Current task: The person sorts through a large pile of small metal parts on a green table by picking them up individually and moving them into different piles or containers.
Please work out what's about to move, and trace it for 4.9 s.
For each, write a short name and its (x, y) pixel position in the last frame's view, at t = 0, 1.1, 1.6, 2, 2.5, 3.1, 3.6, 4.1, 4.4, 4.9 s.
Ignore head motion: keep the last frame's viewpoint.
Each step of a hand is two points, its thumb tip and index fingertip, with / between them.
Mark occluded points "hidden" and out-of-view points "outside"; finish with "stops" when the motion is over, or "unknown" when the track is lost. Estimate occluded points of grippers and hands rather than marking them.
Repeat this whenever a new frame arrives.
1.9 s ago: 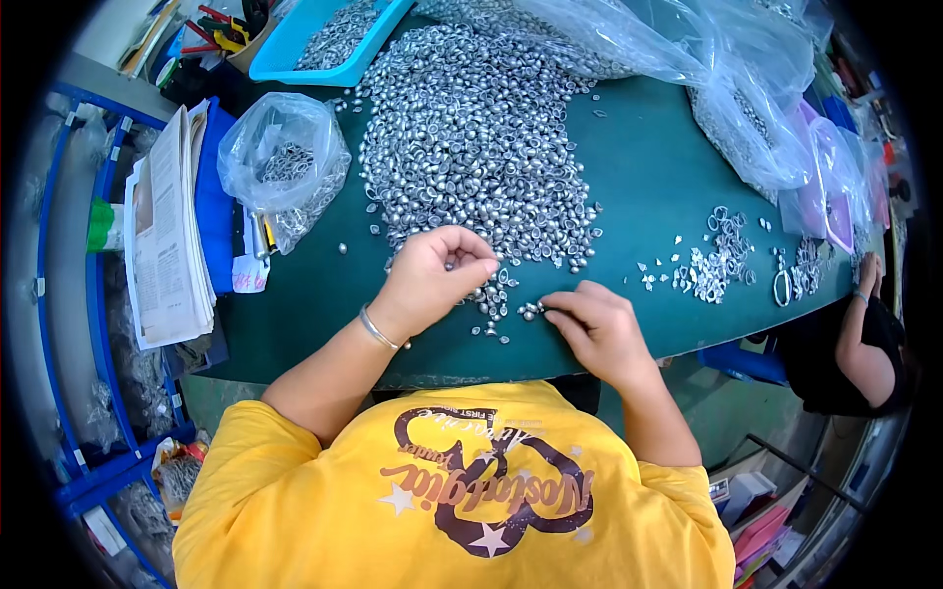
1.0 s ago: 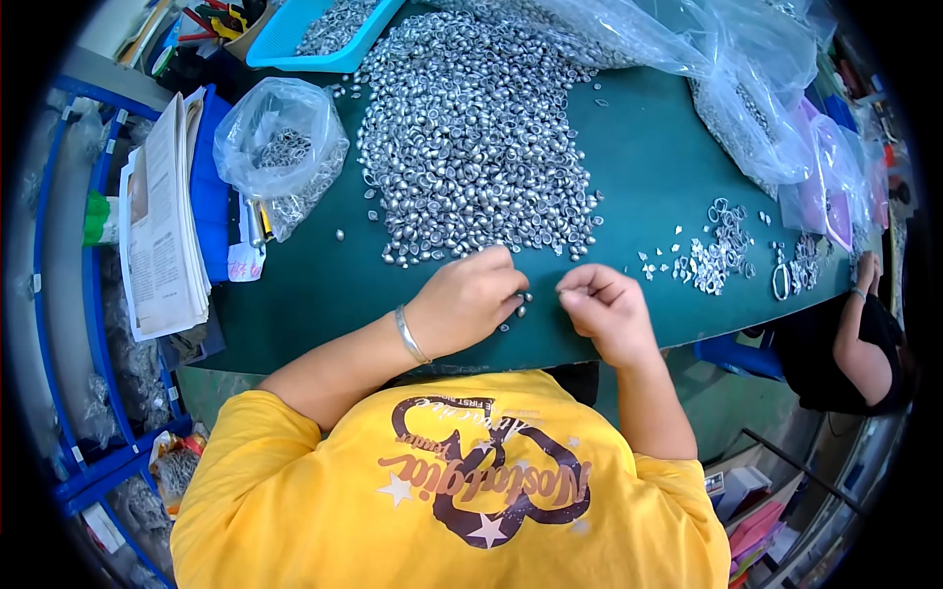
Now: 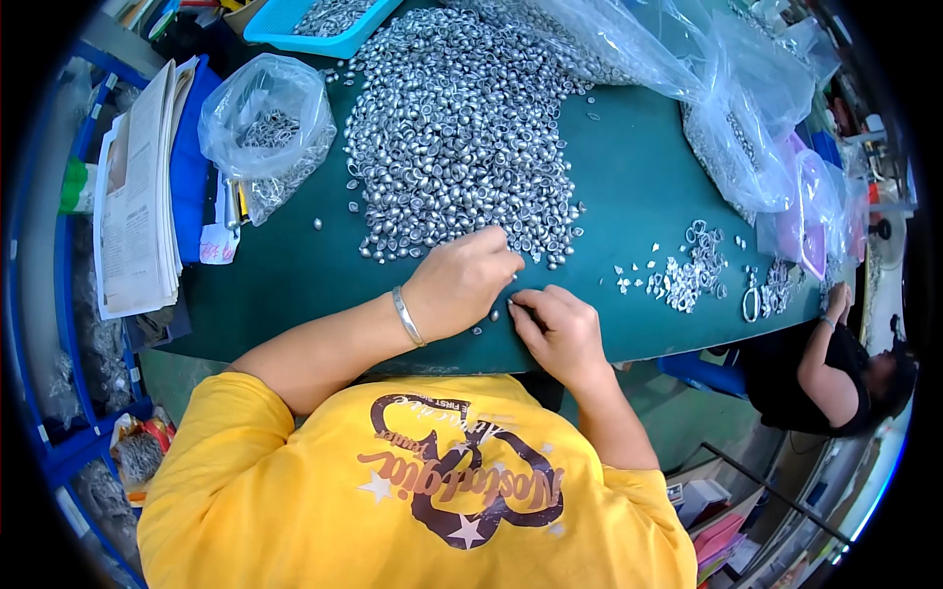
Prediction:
left hand: (506, 277)/(512, 270) (475, 249)/(477, 245) (515, 254)/(506, 256) (498, 253)/(496, 250) (504, 252)/(498, 248) (503, 250)/(508, 241) (508, 250)/(503, 252) (477, 241)/(473, 238) (465, 243)/(467, 239) (482, 252)/(483, 247)
right hand: (520, 307)/(520, 298) (579, 270)/(575, 267) (604, 265)/(602, 262) (561, 256)/(563, 248) (540, 252)/(542, 246) (530, 246)/(530, 238) (536, 240)/(538, 235) (519, 245)/(520, 238) (521, 245)/(523, 241) (508, 255)/(506, 250)

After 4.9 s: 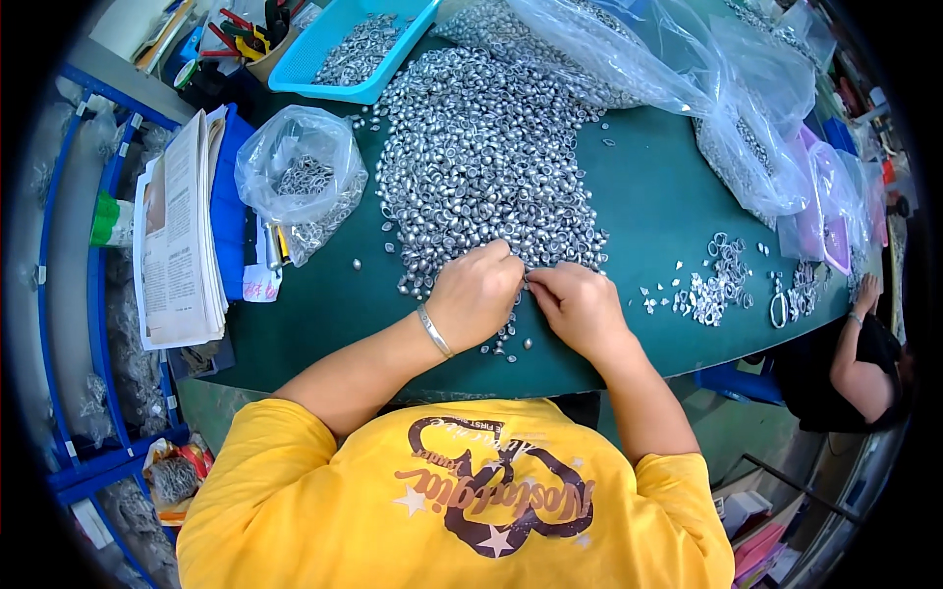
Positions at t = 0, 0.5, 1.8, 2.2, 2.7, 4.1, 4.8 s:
handful of small silver metal shells: hidden (461, 282) hidden hidden (448, 308) hidden hidden
left hand: (514, 283)/(514, 279) (463, 253)/(472, 261) (491, 304)/(493, 299) (506, 326)/(505, 321) (448, 290)/(461, 289) (483, 348)/(485, 339) (499, 346)/(502, 336)
right hand: (537, 285)/(536, 281) (565, 271)/(561, 273) (521, 324)/(521, 316) (553, 309)/(552, 308) (546, 310)/(542, 311) (537, 324)/(535, 327) (521, 354)/(525, 349)

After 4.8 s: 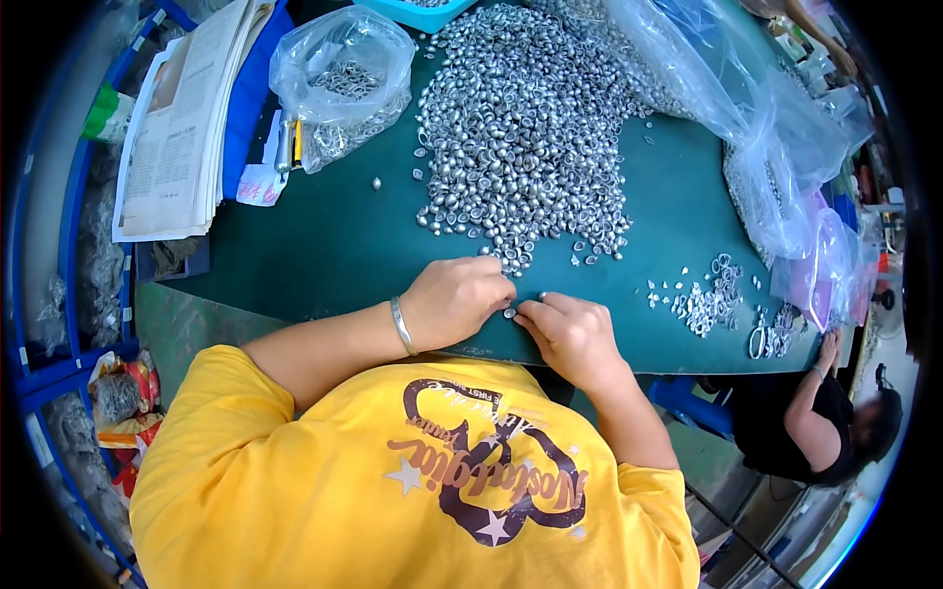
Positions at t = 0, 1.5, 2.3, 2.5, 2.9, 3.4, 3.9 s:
handful of small silver metal shells: hidden hidden hidden (492, 201) (527, 222) (529, 240) (430, 197)
handful of small silver metal shells: hidden hidden hidden (544, 206) (554, 217) (546, 240) (595, 250)
left hand: (504, 303)/(510, 293) (497, 267)/(508, 239) (513, 197)/(520, 184) (518, 207)/(520, 195) (511, 213)/(526, 212) (523, 249)/(526, 221) (461, 204)/(467, 196)
right hand: (525, 317)/(530, 312) (567, 252)/(570, 209) (537, 203)/(542, 189) (542, 215)/(548, 200) (560, 224)/(557, 204) (551, 247)/(555, 226) (564, 239)/(561, 232)

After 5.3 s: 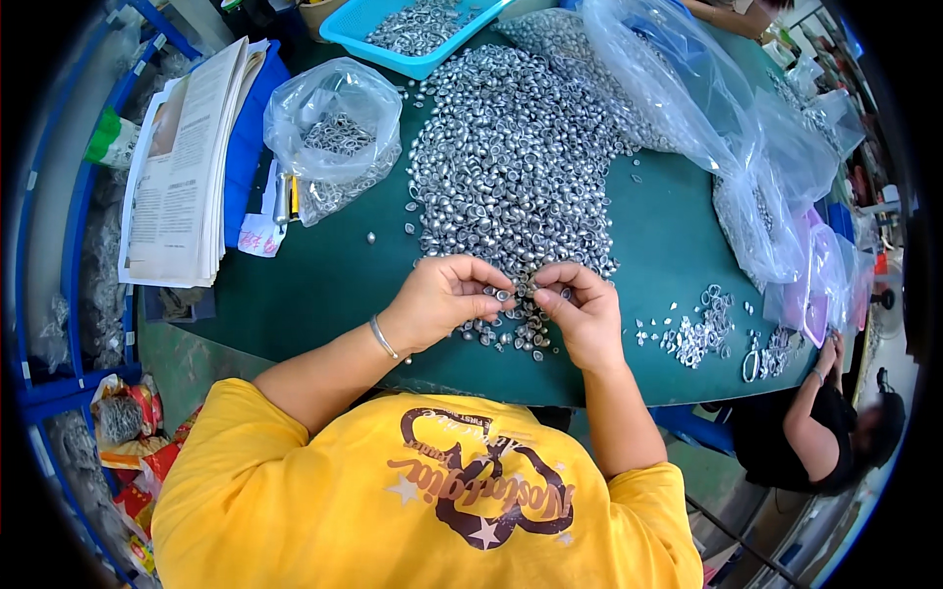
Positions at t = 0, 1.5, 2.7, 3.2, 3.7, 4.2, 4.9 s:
handful of small silver metal shells: (498, 294) (498, 282) hidden (472, 293) (467, 300) (461, 298) (453, 296)
handful of small silver metal shells: (566, 293) (558, 308) hidden hidden hidden (586, 321) (571, 310)
left hand: (498, 300)/(507, 283) (484, 283)/(488, 277) (498, 299)/(497, 291) (507, 312)/(508, 308) (497, 313)/(497, 305) (438, 265)/(447, 268) (484, 309)/(488, 305)
right hand: (533, 294)/(539, 283) (558, 310)/(555, 297) (571, 316)/(561, 320) (533, 326)/(536, 323) (507, 326)/(508, 320) (572, 319)/(572, 309) (570, 316)/(567, 308)

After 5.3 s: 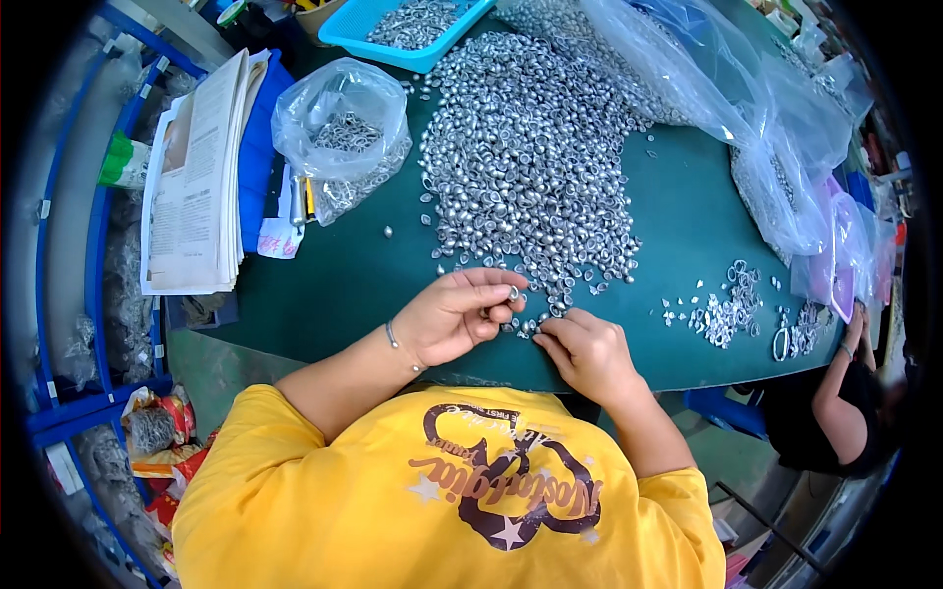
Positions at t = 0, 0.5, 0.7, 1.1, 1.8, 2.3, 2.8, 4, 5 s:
handful of small silver metal shells: (510, 296) (484, 301) (478, 294) (498, 299) (530, 305) (512, 310) hidden hidden (526, 310)
handful of small silver metal shells: (608, 318) (628, 350) (618, 345) (618, 341) (618, 334) (619, 328) hidden hidden (623, 339)
left hand: (500, 289)/(519, 283) (482, 305)/(496, 293) (503, 310)/(509, 304) (535, 316)/(538, 311) (544, 317)/(550, 310) (519, 288)/(534, 292) (532, 307)/(535, 299) (528, 315)/(532, 311) (527, 307)/(543, 300)
right hand: (544, 336)/(548, 329) (630, 335)/(627, 333) (604, 346)/(609, 340) (570, 330)/(577, 317) (590, 326)/(587, 322) (607, 331)/(605, 320) (575, 305)/(577, 299) (553, 341)/(559, 328) (621, 320)/(610, 324)

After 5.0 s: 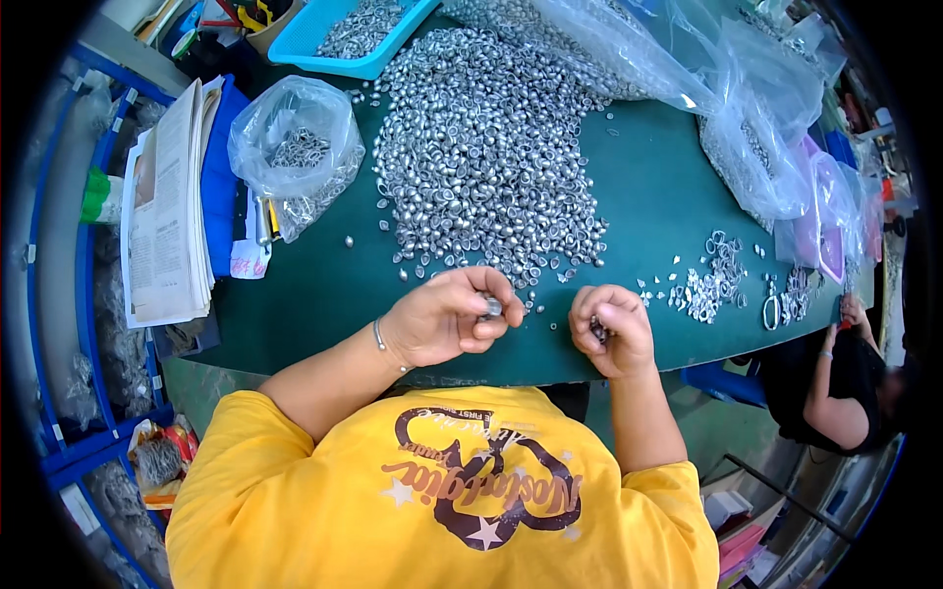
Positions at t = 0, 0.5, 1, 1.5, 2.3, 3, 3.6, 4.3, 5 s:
handful of small silver metal shells: (491, 306) (484, 281) (478, 258) (486, 260) (499, 262) (497, 261) (495, 261) hidden hidden
handful of small silver metal shells: (598, 327) hidden hidden hidden hidden hidden (653, 290) (617, 288) (621, 294)
left hand: (492, 302)/(508, 294) (523, 279)/(523, 275) (478, 230)/(492, 243) (523, 278)/(517, 271) (501, 241)/(515, 249) (522, 296)/(521, 285) (487, 254)/(501, 263) (517, 261)/(519, 255) (520, 276)/(518, 268)
right hand: (594, 307)/(584, 312) (546, 275)/(548, 269) (555, 265)/(560, 262) (584, 258)/(582, 260) (548, 269)/(551, 259) (578, 276)/(582, 272) (651, 265)/(644, 271) (594, 270)/(595, 263) (611, 277)/(606, 269)

